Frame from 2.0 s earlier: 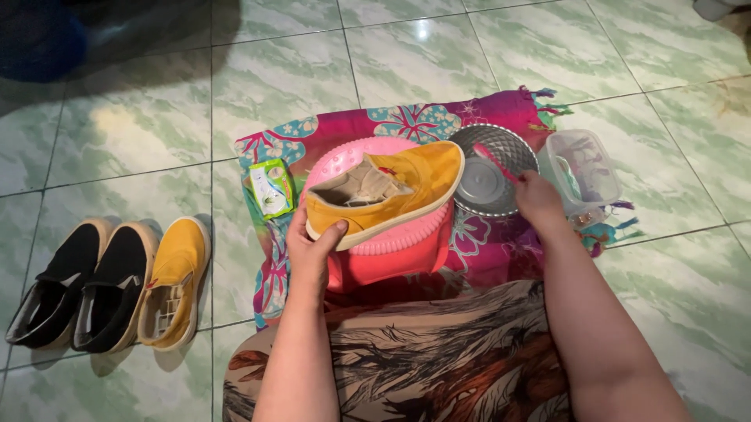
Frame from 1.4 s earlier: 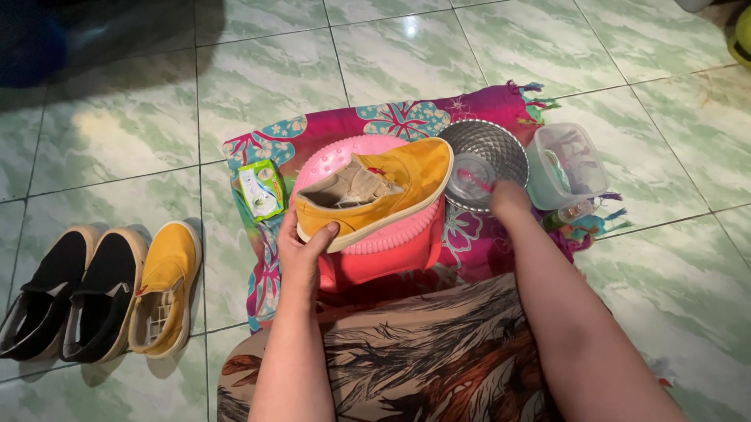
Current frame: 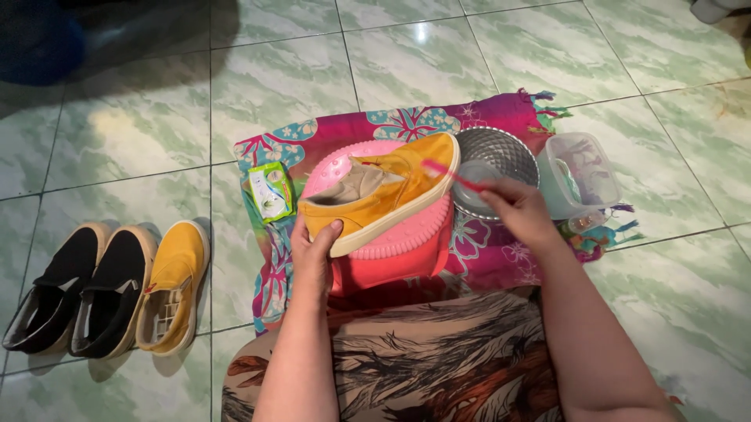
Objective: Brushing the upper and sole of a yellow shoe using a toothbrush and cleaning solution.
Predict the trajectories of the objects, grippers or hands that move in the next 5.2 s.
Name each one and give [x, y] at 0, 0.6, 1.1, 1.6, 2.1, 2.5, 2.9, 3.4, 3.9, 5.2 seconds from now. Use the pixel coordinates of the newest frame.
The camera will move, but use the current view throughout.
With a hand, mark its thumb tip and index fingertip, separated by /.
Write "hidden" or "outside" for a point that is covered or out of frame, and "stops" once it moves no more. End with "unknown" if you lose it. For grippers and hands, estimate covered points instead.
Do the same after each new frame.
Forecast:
pink toothbrush: [461, 181] [473, 166] [474, 165] [470, 158] [475, 159] [439, 182] [437, 187] [447, 181] [473, 172] [450, 146]
left hand: [339, 218]/[323, 202] [340, 216]/[323, 200] [340, 215]/[324, 204] [339, 210]/[327, 203] [327, 207]/[323, 210] [323, 208]/[321, 211] [324, 214]/[314, 205] [341, 232]/[310, 197] [404, 177]/[382, 195] [357, 188]/[373, 175]
right hand: [483, 195]/[475, 185] [497, 183]/[491, 174] [496, 182]/[490, 174] [492, 178]/[488, 169] [496, 177]/[491, 169] [462, 192]/[456, 183] [457, 200]/[454, 191] [470, 196]/[466, 187] [492, 187]/[489, 180] [472, 163]/[468, 154]

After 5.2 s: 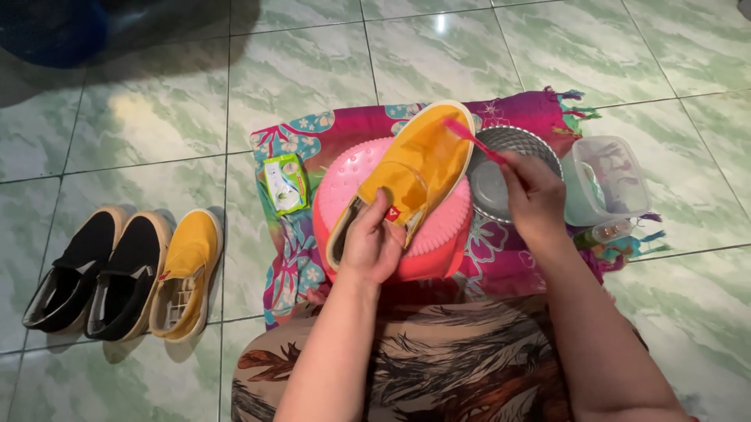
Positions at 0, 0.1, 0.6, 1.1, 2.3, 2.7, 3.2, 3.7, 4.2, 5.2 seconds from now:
yellow slip-on shoe: [405, 178] [404, 178] [408, 185] [406, 187] [404, 194] [399, 201] [385, 204] [389, 207] [391, 205] [407, 198]
pink toothbrush: [481, 145] [470, 167] [456, 211] [466, 179] [434, 205] [443, 198] [442, 189] [471, 163] [497, 156] [528, 142]
left hand: [383, 186]/[400, 173] [381, 184]/[401, 170] [386, 189]/[406, 178] [374, 195]/[397, 183] [351, 204]/[408, 172] [384, 214]/[413, 199] [450, 250]/[417, 248] [458, 259]/[426, 254] [452, 255]/[419, 252] [439, 212]/[427, 185]
right hand: [504, 164]/[500, 155] [492, 186]/[484, 180] [482, 217]/[474, 208] [492, 192]/[483, 186] [455, 216]/[447, 204] [466, 210]/[463, 201] [473, 206]/[466, 196] [496, 183]/[486, 175] [515, 177]/[510, 168] [547, 165]/[546, 158]

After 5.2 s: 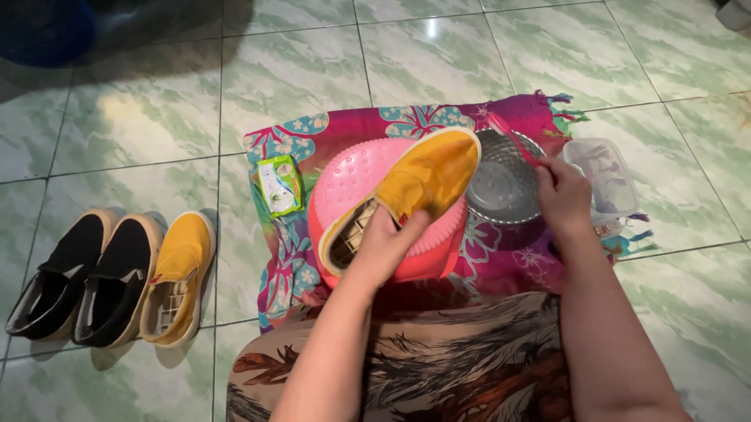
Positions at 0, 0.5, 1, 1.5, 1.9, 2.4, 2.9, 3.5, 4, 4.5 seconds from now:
yellow slip-on shoe: [402, 197] [406, 198] [403, 198] [393, 189] [390, 190] [391, 185] [387, 179] [382, 176] [384, 180] [390, 185]
pink toothbrush: [519, 144] [510, 189] [525, 160] [482, 170] [498, 160] [461, 175] [430, 190] [435, 186] [465, 172] [482, 167]
left hand: [435, 210]/[422, 185] [403, 255]/[351, 174] [372, 254]/[347, 196] [359, 218]/[334, 188] [350, 213]/[329, 193] [361, 206]/[334, 181] [354, 196]/[335, 188] [338, 191]/[329, 194] [341, 198]/[326, 186] [352, 204]/[331, 185]
right hand: [537, 166]/[537, 160] [522, 208]/[524, 205] [541, 185]/[537, 174] [505, 191]/[500, 177] [522, 183]/[518, 172] [485, 194]/[478, 181] [463, 211]/[454, 197] [465, 206]/[454, 193] [489, 191]/[481, 183] [509, 187]/[502, 177]

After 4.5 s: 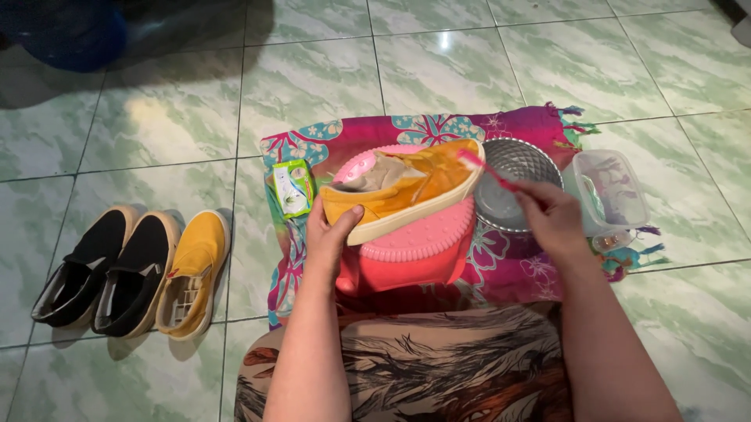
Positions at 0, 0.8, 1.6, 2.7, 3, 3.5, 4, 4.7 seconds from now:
yellow slip-on shoe: [401, 189] [407, 196] [410, 202] [410, 200] [411, 199] [411, 197] [407, 195] [403, 183]
pink toothbrush: [493, 173] [484, 177] [462, 181] [499, 183] [509, 177] [520, 190] [524, 191] [480, 170]
left hand: [364, 206]/[344, 187] [371, 221]/[343, 180] [381, 233]/[353, 179] [379, 230]/[350, 178] [378, 228]/[349, 176] [375, 225]/[348, 179] [373, 221]/[349, 181] [368, 199]/[354, 194]
right hand: [519, 194]/[512, 184] [505, 194]/[501, 183] [487, 202]/[482, 192] [525, 199]/[521, 189] [531, 193]/[526, 184] [537, 211]/[532, 207] [538, 207]/[536, 204] [502, 193]/[494, 178]

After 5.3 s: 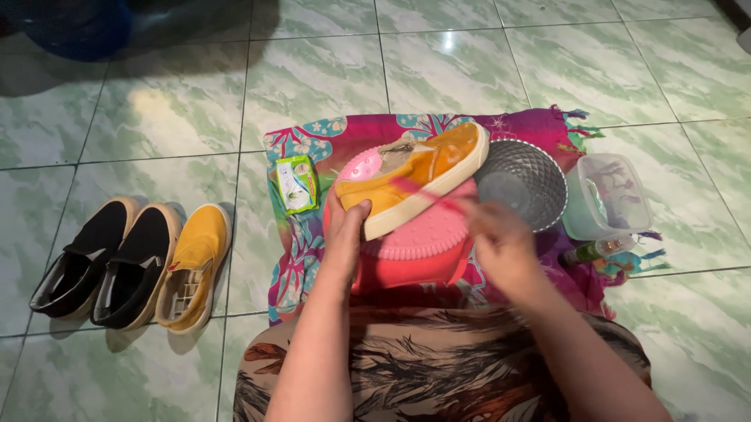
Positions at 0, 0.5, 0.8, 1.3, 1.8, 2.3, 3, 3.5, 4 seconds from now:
pink toothbrush: [434, 198] [422, 202] [475, 171] [466, 168] [447, 186] [415, 207] [506, 165] [503, 161] [512, 162]
left hand: [367, 197]/[345, 177] [366, 194]/[347, 176] [360, 196]/[343, 178] [368, 197]/[343, 173] [365, 196]/[351, 179] [352, 196]/[345, 184] [354, 189]/[340, 174] [353, 185]/[321, 179] [348, 197]/[328, 180]
right hand: [473, 226]/[456, 202] [463, 229]/[447, 206] [501, 196]/[489, 182] [496, 201]/[482, 183] [483, 214]/[468, 192] [457, 224]/[442, 206] [524, 191]/[520, 175] [522, 185]/[518, 172] [528, 186]/[525, 171]

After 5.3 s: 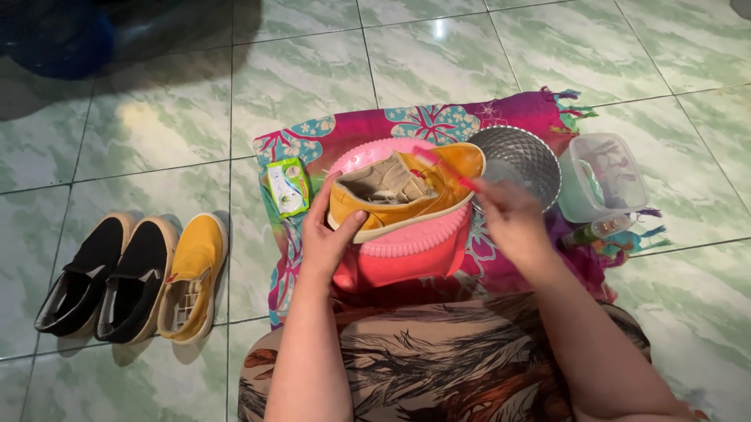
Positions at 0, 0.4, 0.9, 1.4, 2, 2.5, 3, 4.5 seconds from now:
pink toothbrush: [452, 172] [477, 163] [471, 162] [467, 169] [482, 177] [439, 173] [440, 171] [465, 172]
left hand: [366, 213]/[335, 171] [367, 216]/[336, 174] [365, 217]/[334, 174] [361, 214]/[332, 176] [345, 202]/[325, 175] [350, 204]/[328, 174] [357, 208]/[333, 174] [350, 202]/[330, 175]
right hand: [481, 199]/[472, 183] [504, 192]/[494, 173] [496, 192]/[486, 175] [498, 196]/[489, 180] [513, 197]/[502, 182] [474, 204]/[460, 187] [471, 197]/[463, 182] [498, 190]/[489, 181]

